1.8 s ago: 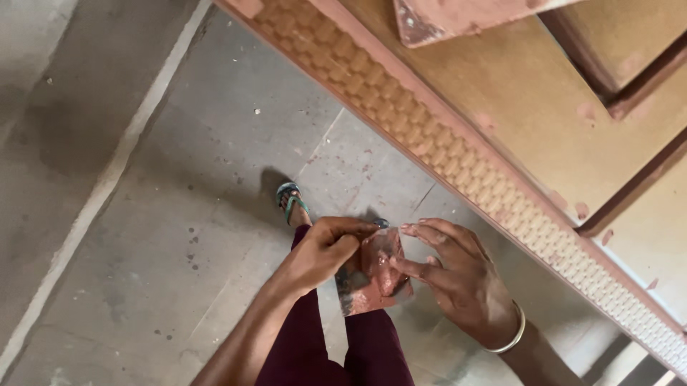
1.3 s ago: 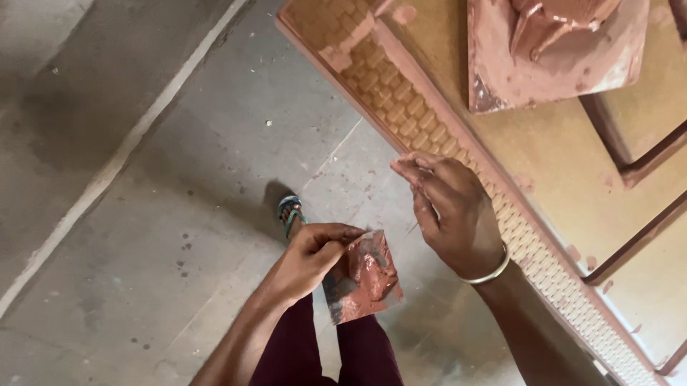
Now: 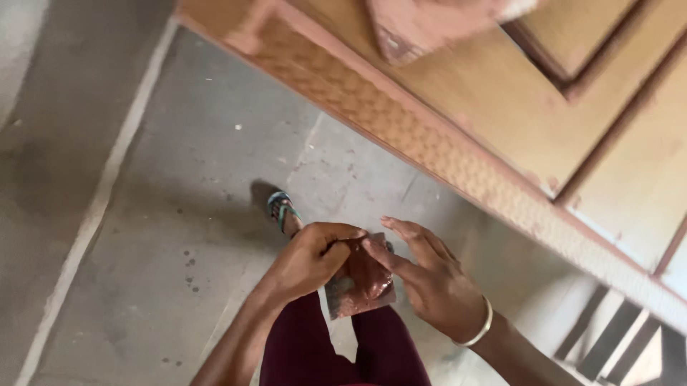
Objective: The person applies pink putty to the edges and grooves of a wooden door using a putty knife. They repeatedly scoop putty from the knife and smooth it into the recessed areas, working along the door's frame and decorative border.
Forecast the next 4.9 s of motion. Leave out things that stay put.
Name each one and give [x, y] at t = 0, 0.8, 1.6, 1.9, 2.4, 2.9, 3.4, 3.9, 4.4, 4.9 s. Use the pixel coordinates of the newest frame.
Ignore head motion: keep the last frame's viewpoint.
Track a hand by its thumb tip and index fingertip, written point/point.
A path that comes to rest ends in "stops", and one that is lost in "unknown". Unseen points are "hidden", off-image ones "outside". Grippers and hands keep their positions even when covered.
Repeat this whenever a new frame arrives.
flat metal putty knife with pink putty: [360, 277] [518, 360] [531, 326] [524, 316] [548, 329] [564, 337] [583, 341] [593, 343] [592, 345] [590, 357]
left hand: [341, 247]/[361, 239] [516, 329]/[517, 326] [526, 301]/[529, 302] [514, 290]/[518, 289] [532, 305]/[539, 302] [544, 320]/[549, 311] [563, 324]/[572, 321] [575, 326]/[585, 328] [574, 327]/[582, 324] [579, 334]/[582, 329]
right hand: [405, 266]/[367, 240] [581, 373]/[578, 356] [584, 279]/[589, 260] [591, 271]/[588, 256] [591, 266]/[586, 252] [630, 276]/[623, 264] [631, 287]/[622, 275] [623, 288]/[615, 276] [621, 286]/[611, 276] [622, 352]/[611, 345]

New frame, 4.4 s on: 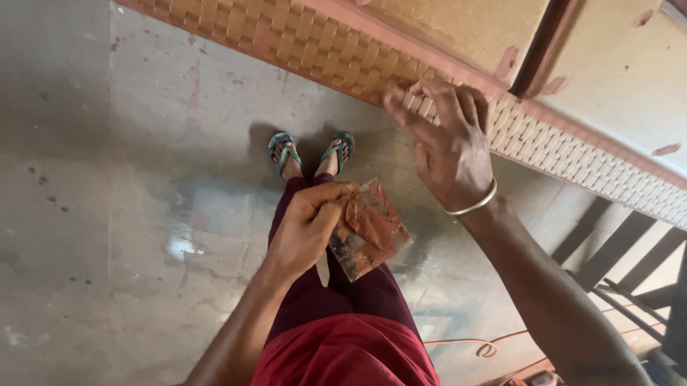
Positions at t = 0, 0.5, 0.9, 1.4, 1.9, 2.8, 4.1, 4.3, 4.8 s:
flat metal putty knife with pink putty: [368, 231] [369, 250] [398, 245] [435, 247] [452, 247] [496, 261] [510, 256] [512, 251] [542, 261]
left hand: [337, 203]/[362, 198] [350, 215]/[371, 208] [385, 213]/[405, 207] [415, 220]/[433, 218] [428, 221]/[448, 219] [484, 229]/[493, 221] [503, 222]/[512, 223] [501, 217]/[513, 217] [531, 232]/[540, 229]
right hand: [432, 123]/[395, 101] [407, 238]/[376, 226] [492, 199]/[479, 172] [508, 156]/[486, 141] [506, 149]/[482, 135] [573, 232]/[553, 224] [584, 197]/[570, 177] [579, 218]/[566, 197] [637, 222]/[634, 202]

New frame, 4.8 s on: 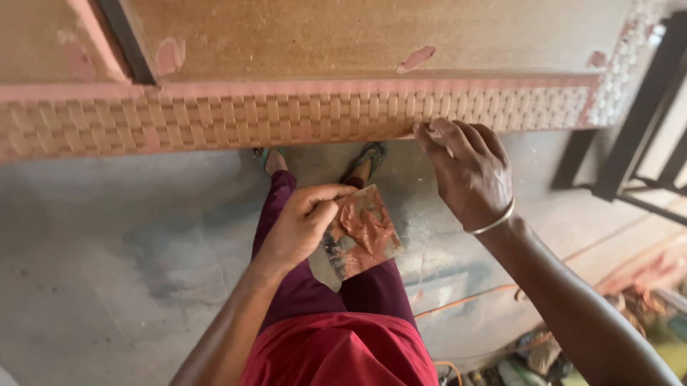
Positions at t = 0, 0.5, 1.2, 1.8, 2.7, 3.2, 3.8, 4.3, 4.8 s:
flat metal putty knife with pink putty: [361, 233] [410, 242] [426, 238] [430, 245] [463, 242] [453, 224] [511, 211] [532, 200] [527, 199]
left hand: [334, 205]/[355, 195] [381, 219]/[402, 217] [404, 214]/[416, 210] [402, 220]/[421, 209] [441, 213]/[458, 206] [433, 193]/[448, 188] [509, 176]/[521, 182] [537, 165]/[539, 175] [532, 164]/[533, 175]
right hand: [439, 154]/[419, 134] [445, 153]/[421, 145] [458, 165]/[434, 152] [482, 206]/[451, 198] [543, 173]/[537, 147] [532, 162]/[525, 135] [579, 224]/[560, 197] [618, 156]/[632, 122] [605, 162]/[624, 124]

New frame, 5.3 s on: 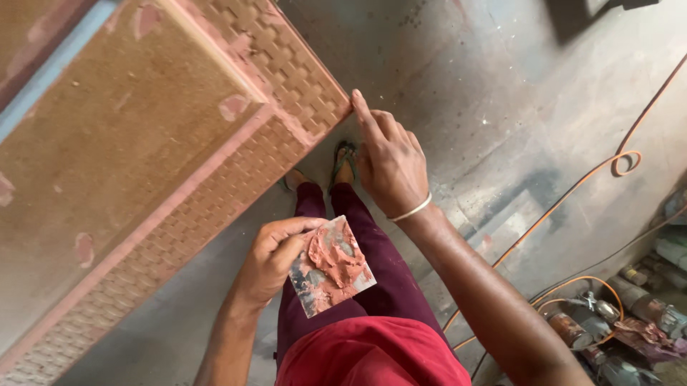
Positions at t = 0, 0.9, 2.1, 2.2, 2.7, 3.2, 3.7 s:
flat metal putty knife with pink putty: [332, 267] [339, 268] [381, 175] [386, 161] [408, 157] [355, 163] [359, 281]
left hand: [305, 235]/[325, 229] [305, 243]/[327, 232] [331, 147]/[354, 141] [339, 136]/[361, 130] [360, 139]/[377, 131] [299, 168]/[306, 154] [294, 288]/[301, 265]
right hand: [367, 149]/[360, 94] [360, 137]/[349, 97] [412, 139]/[343, 116] [427, 128]/[351, 105] [462, 151]/[395, 136] [437, 178]/[380, 161] outside

